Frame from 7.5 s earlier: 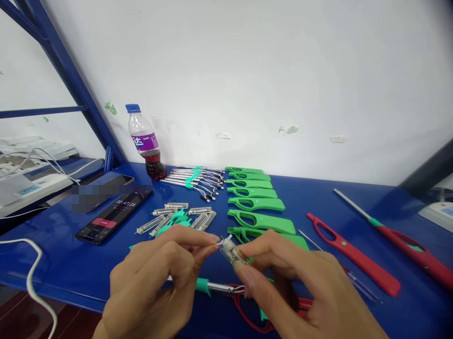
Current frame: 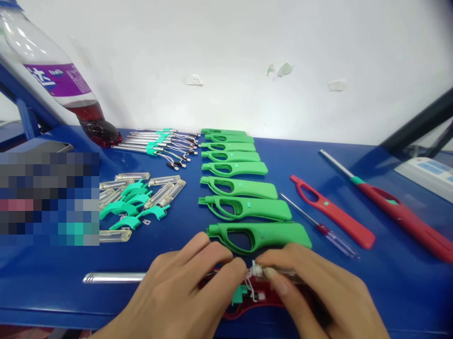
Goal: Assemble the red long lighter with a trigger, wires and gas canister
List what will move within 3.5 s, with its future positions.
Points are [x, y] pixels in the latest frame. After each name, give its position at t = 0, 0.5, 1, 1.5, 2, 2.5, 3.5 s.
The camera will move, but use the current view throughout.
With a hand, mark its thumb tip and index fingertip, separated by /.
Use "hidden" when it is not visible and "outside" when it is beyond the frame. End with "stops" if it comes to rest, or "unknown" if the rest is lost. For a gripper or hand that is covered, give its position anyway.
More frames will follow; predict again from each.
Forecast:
clear gas canister: [273, 273] [271, 277] [269, 281] [268, 279] [269, 274] stops
left hand: [226, 267]/[242, 272] [227, 270]/[242, 272] [223, 275]/[239, 280] [221, 279]/[243, 279] [230, 268]/[241, 269] [218, 274]/[240, 275] [215, 269]/[241, 267]

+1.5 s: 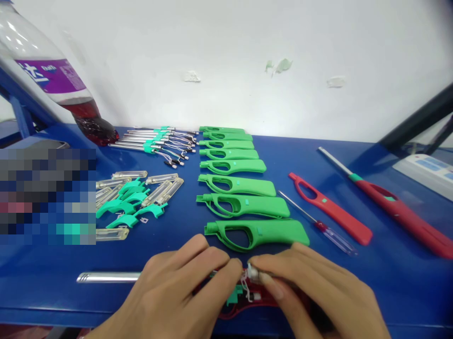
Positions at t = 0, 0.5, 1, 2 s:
left hand: [218, 277]/[241, 277] [227, 266]/[239, 267] [216, 273]/[238, 273] [213, 268]/[239, 265]
right hand: [260, 280]/[248, 267] [264, 271]/[255, 266] [252, 283]/[243, 259] [255, 275]/[247, 254]

